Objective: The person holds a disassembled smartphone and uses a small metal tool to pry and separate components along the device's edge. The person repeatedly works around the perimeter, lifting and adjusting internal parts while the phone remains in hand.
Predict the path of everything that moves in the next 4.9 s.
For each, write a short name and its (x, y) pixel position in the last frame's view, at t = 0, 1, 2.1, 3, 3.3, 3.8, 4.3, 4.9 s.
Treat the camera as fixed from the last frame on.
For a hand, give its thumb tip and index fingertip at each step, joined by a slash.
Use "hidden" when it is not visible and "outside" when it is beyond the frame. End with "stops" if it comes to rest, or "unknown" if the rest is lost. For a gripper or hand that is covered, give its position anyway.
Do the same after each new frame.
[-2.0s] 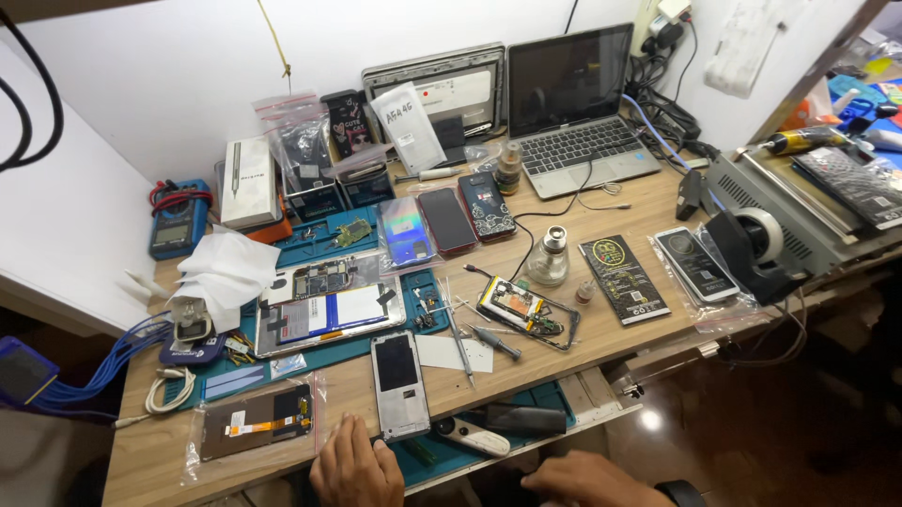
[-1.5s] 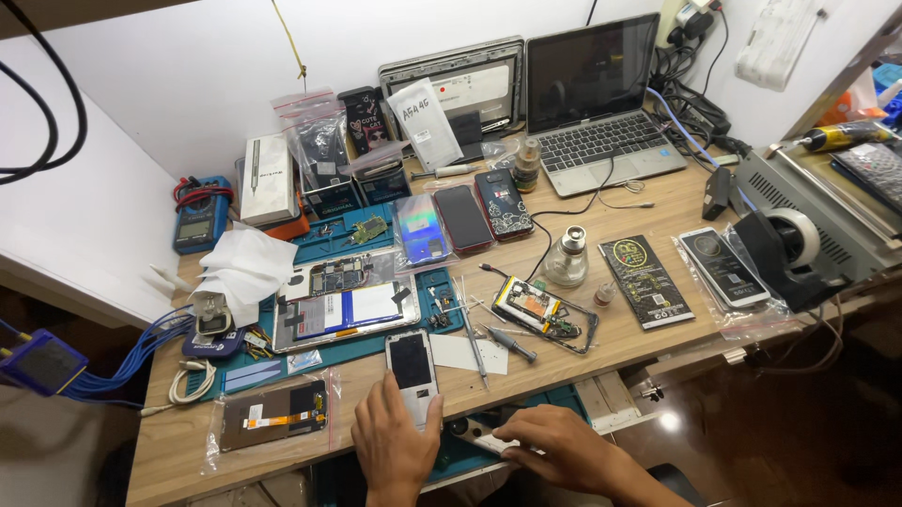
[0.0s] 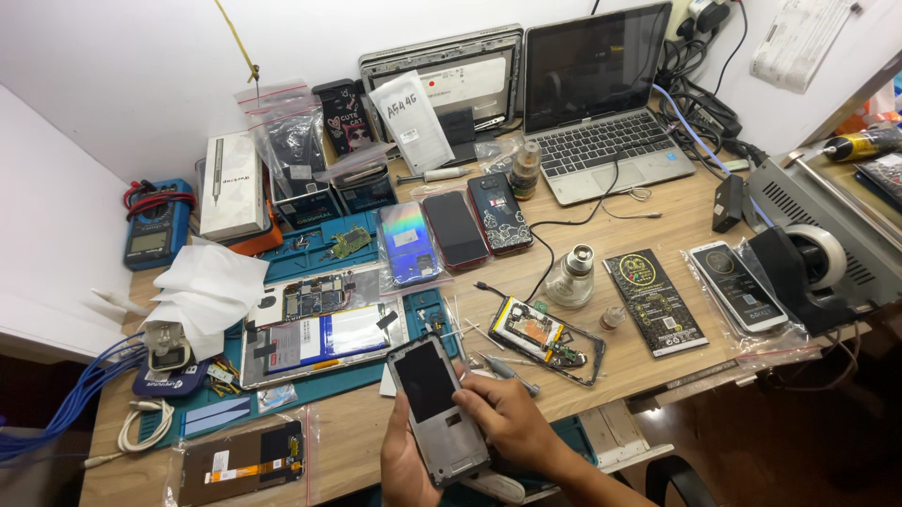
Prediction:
silver smartphone frame with black panel: (437, 410) (410, 327) (461, 295) stops
thin white cotton swab: hidden hidden (566, 218) (587, 240) stops
left hand: (402, 396)/(452, 373) (355, 314)/(423, 290) (408, 270)/(471, 262) (407, 273)/(470, 262) stops
right hand: (459, 402)/(470, 423) (493, 339)/(491, 342) (560, 286)/(569, 246) (597, 253)/(580, 248) (603, 247)/(593, 253) stops

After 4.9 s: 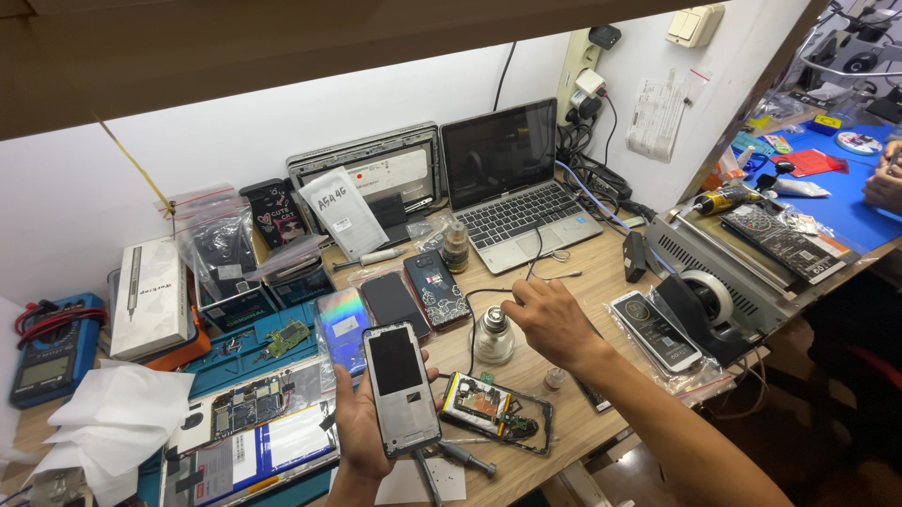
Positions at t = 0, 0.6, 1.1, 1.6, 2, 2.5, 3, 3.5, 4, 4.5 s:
silver smartphone frame with black panel: (402, 389) (401, 393) (407, 403) (410, 405) (418, 410) (415, 410) (415, 409) (422, 414) stops
thin white cotton swab: (510, 310) (510, 307) (449, 393) (451, 402) (451, 344) (510, 311) (510, 307) (453, 339) (460, 339) (461, 344)
left hand: (338, 373)/(408, 351) (338, 376)/(407, 351) (346, 384)/(420, 364) (350, 384)/(421, 366) (360, 388)/(424, 365) (356, 388)/(421, 366) (356, 387)/(421, 363) (362, 384)/(430, 366) (365, 383)/(436, 371) (365, 387)/(429, 367)
right hand: (530, 316)/(518, 322) (525, 314)/(517, 314) (468, 399)/(445, 398) (461, 410)/(451, 408) (474, 351)/(458, 353) (520, 323)/(515, 320) (531, 312)/(518, 319) (482, 340)/(458, 344) (489, 337)/(464, 341) (472, 348)/(464, 350)

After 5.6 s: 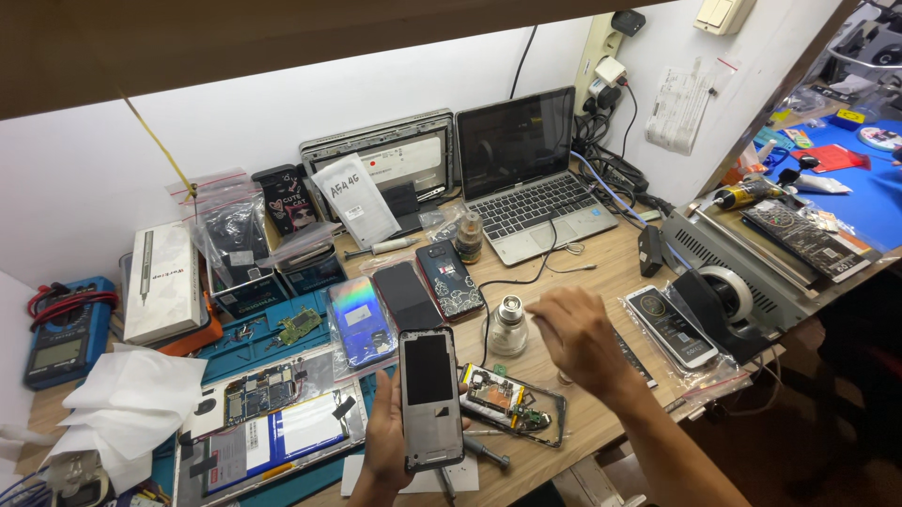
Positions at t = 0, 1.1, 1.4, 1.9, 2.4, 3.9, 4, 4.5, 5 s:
silver smartphone frame with black panel: (430, 397) (417, 395) (419, 391) (405, 385) (389, 380) (369, 388) stops
thin white cotton swab: (530, 311) (453, 370) (457, 395) (460, 418) (526, 305) (415, 448) (428, 436) (444, 413) (527, 310)
left hand: (382, 378)/(436, 358) (383, 376)/(435, 360) (383, 375)/(440, 362) (366, 377)/(419, 353) (350, 381)/(397, 348) (332, 404)/(360, 354) stops
right hand: (535, 327)/(529, 320) (461, 390)/(455, 387) (464, 408)/(459, 402) (468, 433)/(464, 431) (534, 322)/(527, 316) (426, 458)/(421, 457) (430, 447)/(431, 447) (449, 426)/(448, 424) (531, 329)/(530, 320)

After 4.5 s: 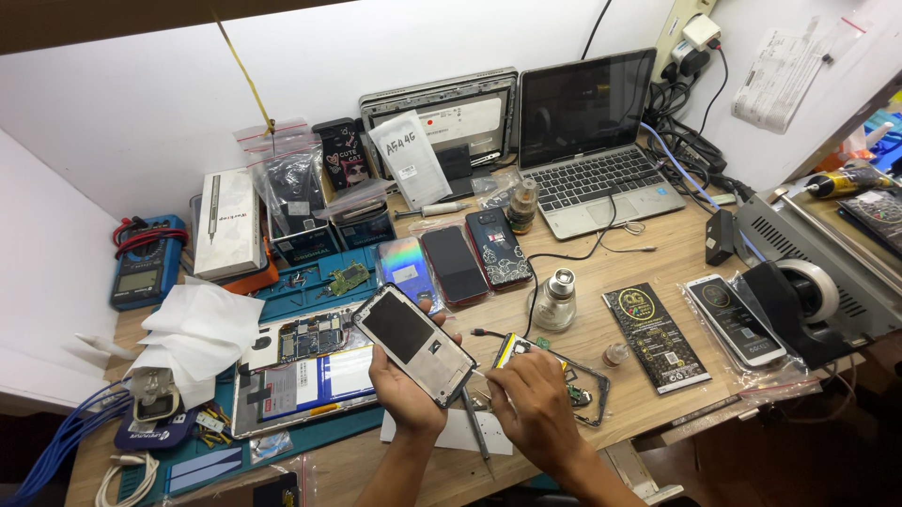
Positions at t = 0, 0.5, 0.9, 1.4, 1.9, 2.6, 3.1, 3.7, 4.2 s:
thin white cotton swab: (488, 376) (580, 284) (579, 277) (490, 365) (468, 400) (461, 407) (579, 275) (495, 372) (478, 391)
right hand: (491, 389)/(491, 387) (582, 304)/(582, 295) (589, 284)/(588, 295) (495, 374)/(496, 370) (476, 409)/(475, 411) (469, 421)/(466, 419) (584, 285)/(582, 284) (504, 383)/(506, 377) (483, 405)/(481, 402)

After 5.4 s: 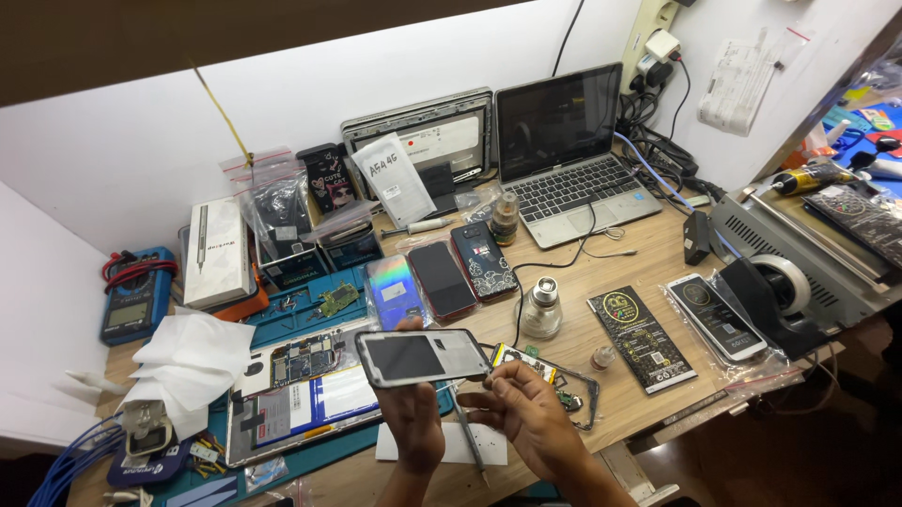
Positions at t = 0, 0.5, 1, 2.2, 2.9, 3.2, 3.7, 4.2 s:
silver smartphone frame with black panel: (421, 356) (465, 395) (461, 389) (461, 386) stops
thin white cotton swab: (489, 376) (505, 352) (564, 276) (506, 354) (571, 281) (562, 280) (565, 277) (494, 361)
left hand: (424, 389)/(403, 335) (415, 358)/(497, 366) (441, 357)/(503, 365) (441, 360)/(493, 365) (437, 358)/(485, 351) stops
right hand: (497, 390)/(497, 390) (513, 363)/(511, 367) (569, 289)/(566, 288) (513, 363)/(514, 364) (579, 297)/(576, 293) (572, 294)/(570, 295) (567, 293)/(573, 293) (500, 372)/(496, 365)

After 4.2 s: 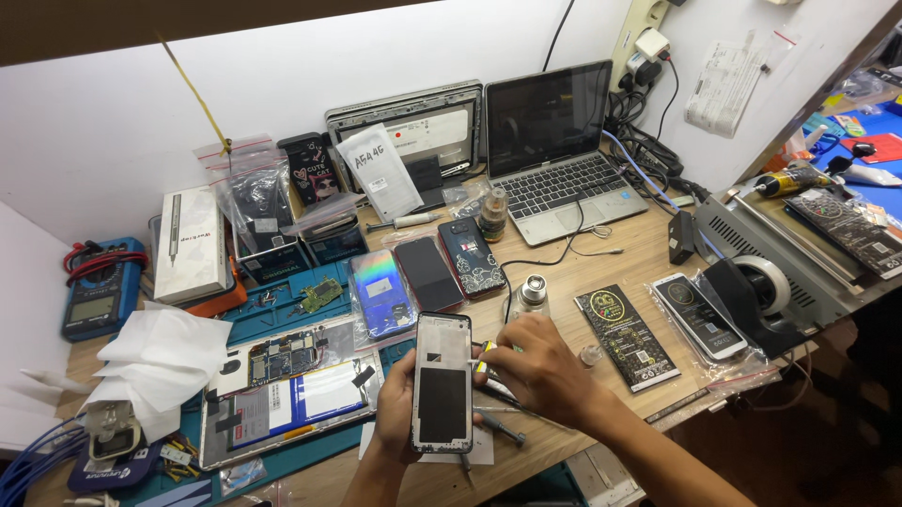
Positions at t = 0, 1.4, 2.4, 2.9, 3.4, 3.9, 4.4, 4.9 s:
silver smartphone frame with black panel: (443, 382) (444, 384) (437, 377) (422, 369) (404, 367) stops
thin white cotton swab: (482, 361) (552, 279) (479, 367) (479, 421) (473, 420) (472, 407) (468, 416) (551, 279)
left hand: (422, 354)/(474, 351) (420, 356)/(473, 348) (412, 350)/(473, 352) (393, 352)/(447, 338) (368, 367)/(409, 329) (360, 379)/(394, 333) (359, 379)/(391, 333) (365, 370)/(400, 330)
right hand: (488, 372)/(484, 365) (559, 291)/(555, 288) (487, 376)/(481, 372) (492, 431)/(484, 432) (479, 436)/(475, 434) (477, 419)/(474, 417) (473, 431)/(468, 426) (561, 290)/(554, 290)

